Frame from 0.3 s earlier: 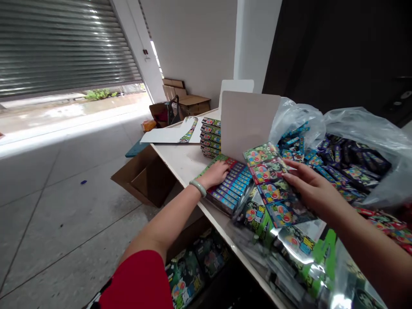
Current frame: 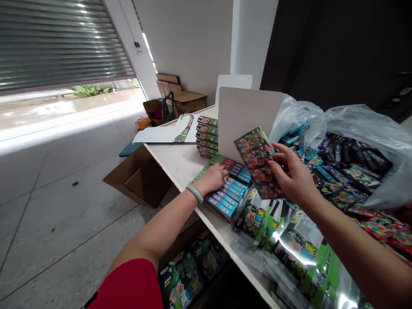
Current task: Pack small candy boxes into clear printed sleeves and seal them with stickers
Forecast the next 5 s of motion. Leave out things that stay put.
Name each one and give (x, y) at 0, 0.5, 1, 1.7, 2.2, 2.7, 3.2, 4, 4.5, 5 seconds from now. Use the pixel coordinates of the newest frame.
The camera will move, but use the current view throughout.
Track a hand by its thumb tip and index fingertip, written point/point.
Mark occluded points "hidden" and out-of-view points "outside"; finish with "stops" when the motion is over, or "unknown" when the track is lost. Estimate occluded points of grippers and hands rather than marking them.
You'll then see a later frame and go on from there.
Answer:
clear sleeve filled with candy boxes: (259, 163) (223, 154) (228, 165) (236, 165) (236, 165) hidden hidden hidden hidden hidden
green and black candy display box: (228, 179) (228, 179) (228, 179) (224, 179) (226, 185) (230, 179) (226, 184) (228, 192) stops
left hand: (228, 176)/(227, 180) (225, 177)/(230, 179) (208, 158)/(206, 163) (206, 165)/(212, 170) (210, 175)/(213, 174) (211, 138)/(214, 141) (206, 182)/(209, 156) (201, 201)/(205, 187) (202, 203)/(204, 190) (200, 203)/(201, 191)
right hand: (268, 162)/(269, 146) (234, 159)/(226, 146) (225, 173)/(220, 166) (259, 182)/(257, 177) (251, 189)/(247, 185) (274, 145)/(270, 146) (251, 194)/(253, 166) (245, 220)/(243, 206) (249, 221)/(242, 209) (251, 224)/(243, 211)

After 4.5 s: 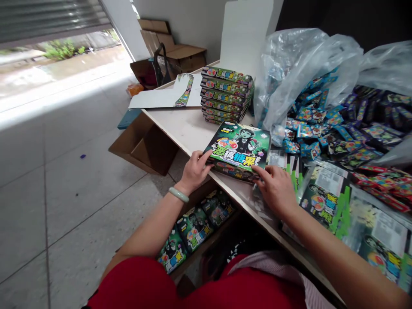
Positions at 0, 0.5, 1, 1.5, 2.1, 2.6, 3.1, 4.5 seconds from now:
green and black candy display box: (238, 150) (240, 151) (237, 155) (239, 150) (239, 147) (240, 147) (241, 147) (249, 146)
left hand: (210, 163)/(212, 150) (208, 163)/(209, 151) (205, 164)/(205, 166) (206, 163)/(204, 165) (207, 163)/(204, 166) (207, 162)/(204, 165) (207, 163)/(203, 166) (212, 147)/(207, 139)
right hand: (258, 177)/(251, 167) (259, 179)/(251, 169) (257, 182)/(255, 170) (258, 181)/(253, 171) (256, 179)/(252, 170) (255, 180)/(251, 170) (256, 181)/(250, 170) (256, 174)/(256, 158)

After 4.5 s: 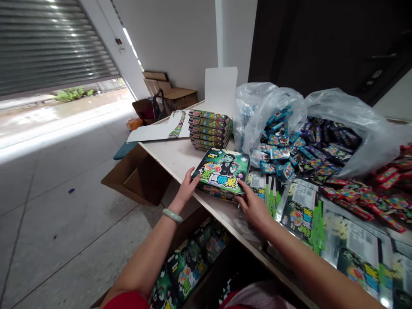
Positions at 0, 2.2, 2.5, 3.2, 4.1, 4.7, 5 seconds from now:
green and black candy display box: (222, 173) hidden hidden (227, 158) (216, 164) (217, 168) (219, 167)

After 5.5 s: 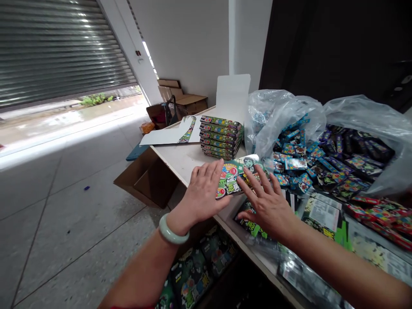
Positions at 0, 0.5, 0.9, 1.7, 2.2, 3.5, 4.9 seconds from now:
green and black candy display box: (234, 177) (241, 206) (212, 220) (189, 270) hidden hidden hidden
empty display box with white interior: (227, 113) (227, 113) (227, 113) (227, 113) (227, 113) (226, 134) (216, 176)
left hand: (229, 195)/(224, 163) (194, 211)/(199, 200) (189, 237)/(197, 234) (206, 256)/(207, 256) unknown
right hand: (235, 216)/(234, 182) (262, 187)/(258, 192) (236, 262)/(234, 216) (290, 280)/(276, 262) (261, 248)/(255, 245) (256, 209)/(249, 199) (297, 209)/(291, 196)

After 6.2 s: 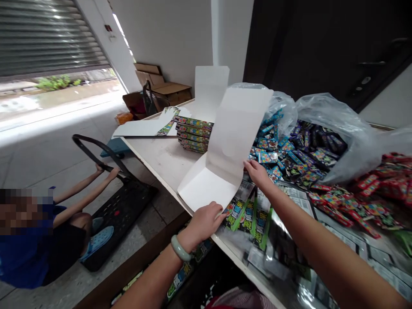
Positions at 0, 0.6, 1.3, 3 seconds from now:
left hand: (225, 214)/(222, 215) (222, 209)/(222, 211) (225, 208)/(225, 210) (276, 213)/(271, 197)
right hand: (245, 168)/(242, 169) (242, 198)/(247, 186) (242, 197)/(239, 188) (314, 216)/(311, 196)

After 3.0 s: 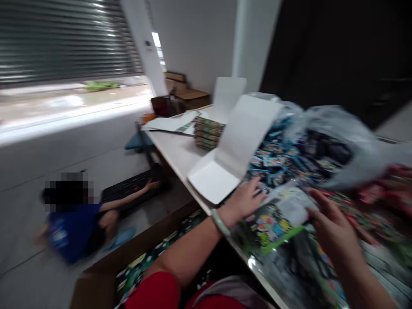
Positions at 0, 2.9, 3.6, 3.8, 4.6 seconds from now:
empty clear printed sleeve: (281, 219) (314, 256) (303, 254) (308, 260) (301, 254)
left hand: (273, 200)/(271, 188) (299, 233)/(300, 227) (307, 217)/(300, 210) (310, 218)/(306, 213) (302, 219)/(291, 213)
right hand: (309, 207)/(310, 193) (331, 261)/(325, 261) (310, 264)/(306, 266) (317, 273)/(312, 279) (305, 291)/(301, 288)

